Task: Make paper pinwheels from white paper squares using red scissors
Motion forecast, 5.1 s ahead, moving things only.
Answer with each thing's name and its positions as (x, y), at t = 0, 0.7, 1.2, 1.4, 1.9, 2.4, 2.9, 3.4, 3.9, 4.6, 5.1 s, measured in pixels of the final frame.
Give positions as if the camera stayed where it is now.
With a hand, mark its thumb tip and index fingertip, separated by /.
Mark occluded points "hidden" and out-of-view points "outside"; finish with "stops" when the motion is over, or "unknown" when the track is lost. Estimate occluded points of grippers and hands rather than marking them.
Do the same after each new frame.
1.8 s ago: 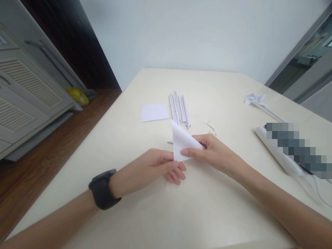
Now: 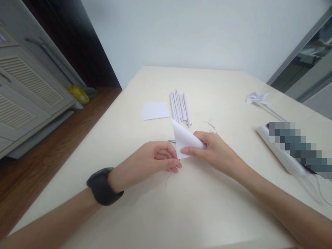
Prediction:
white paper folded into a triangle: (185, 141) (184, 141) (184, 142) (182, 142) (185, 145) (186, 148) (187, 148) (187, 149) (189, 152) (191, 155) (192, 158)
left hand: (180, 159)/(179, 163) (181, 160)/(180, 163) (181, 160)/(181, 163) (181, 157)/(179, 163) (178, 157)/(173, 163) (178, 158)/(173, 164) (177, 160)/(172, 166) (177, 162)/(171, 166) (178, 163)/(171, 167) (179, 165)/(172, 169) (179, 170)/(173, 173)
right hand: (185, 150)/(193, 153) (184, 150)/(192, 154) (184, 151)/(191, 153) (182, 151)/(190, 154) (191, 148)/(190, 149) (191, 150)/(203, 151) (194, 141)/(198, 147) (194, 143)/(195, 148) (192, 144)/(199, 148) (190, 146)/(197, 149) (189, 142)/(191, 148)

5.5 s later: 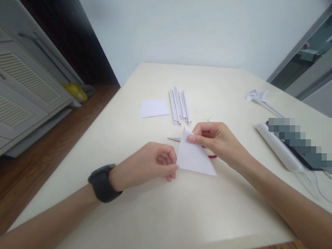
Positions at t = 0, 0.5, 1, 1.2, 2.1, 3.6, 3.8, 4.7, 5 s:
white paper folded into a triangle: (193, 156) (194, 166) (194, 164) (184, 141) (179, 135) (156, 131) (157, 129) (165, 127) (165, 129)
left hand: (180, 168)/(174, 171) (180, 175)/(175, 178) (180, 174)/(175, 177) (176, 157)/(169, 162) (172, 147)/(166, 155) (175, 135)/(190, 141) (170, 137)/(177, 147) (174, 138)/(180, 146) (173, 141)/(175, 145)
right hand: (190, 139)/(197, 145) (187, 142)/(195, 147) (192, 131)/(198, 146) (191, 136)/(195, 145) (193, 132)/(199, 145) (192, 139)/(186, 141) (187, 142)/(181, 135) (182, 145)/(191, 154) (183, 148)/(190, 158)

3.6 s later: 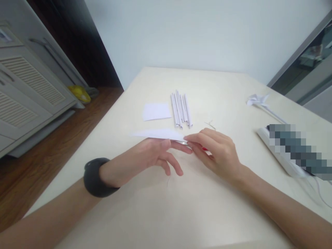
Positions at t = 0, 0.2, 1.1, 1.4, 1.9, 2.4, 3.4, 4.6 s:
white paper folded into a triangle: (160, 134) (160, 132) (168, 131) (168, 132) (173, 127) (176, 128) (188, 123) (174, 185)
left hand: (178, 139)/(191, 144) (173, 140)/(179, 150) (176, 142)/(182, 149) (175, 144)/(177, 148) (164, 129)/(167, 128) (167, 132)/(170, 132) (158, 121)/(167, 117) (178, 159)/(178, 168)
right hand: (194, 143)/(187, 144) (189, 146)/(183, 138) (184, 148)/(192, 158) (185, 151)/(191, 161) (191, 148)/(199, 159) (186, 149)/(190, 150) (190, 145)/(194, 158) (185, 158)/(183, 159)

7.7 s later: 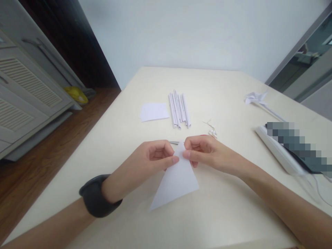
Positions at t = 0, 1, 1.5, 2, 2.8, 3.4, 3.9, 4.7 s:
white paper folded into a triangle: (177, 181) (173, 155) (168, 153) (166, 154) (153, 147) (148, 144) stops
red-handled scissors: (175, 142) (197, 147) (195, 154) (192, 154) (192, 136) (188, 143) (186, 150) (186, 156)
left hand: (180, 159)/(172, 164) (179, 168)/(187, 151) (173, 154)/(183, 140) (173, 149)/(182, 134) (160, 137)/(167, 124) (155, 132)/(164, 127) (158, 135)/(165, 129) (159, 136)/(165, 132)
right hand: (185, 155)/(193, 161) (203, 143)/(197, 144) (198, 142)/(199, 148) (193, 154)/(202, 155) (189, 133)/(195, 151) (191, 137)/(175, 155) (185, 158)/(175, 162) (174, 161)/(180, 171)

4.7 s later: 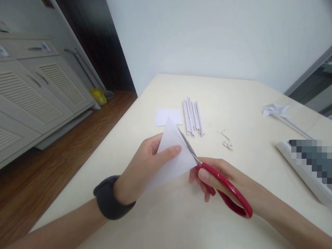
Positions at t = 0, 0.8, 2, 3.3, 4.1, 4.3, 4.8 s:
white paper folded into a triangle: (170, 156) (170, 157) (169, 159) (171, 165) stops
left hand: (181, 148)/(186, 143) (181, 144)/(186, 138) stops
right hand: (196, 177)/(200, 188) (194, 176)/(198, 188) (194, 175)/(203, 191) (194, 177)/(207, 197) (195, 183)/(214, 197) stops

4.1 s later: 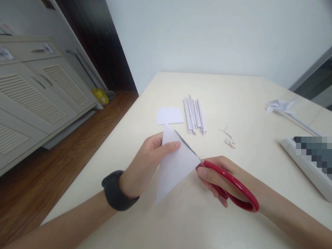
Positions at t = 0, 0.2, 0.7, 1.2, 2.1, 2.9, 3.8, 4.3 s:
white paper folded into a triangle: (174, 163) (174, 163) (173, 163) (174, 162) (178, 169) (186, 172) stops
left hand: (180, 142)/(188, 134) (180, 141)/(188, 134) (180, 141)/(186, 133) (178, 141)/(186, 132) (183, 141)/(189, 136) (188, 147)/(197, 141) (184, 142)/(192, 148) (183, 140)/(180, 155)
right hand: (198, 178)/(216, 192) (200, 178)/(216, 194) (197, 171)/(216, 194) (199, 179)/(216, 190) (200, 173)/(223, 191) (204, 169)/(221, 191) (202, 167)/(219, 192) (200, 170)/(223, 199)

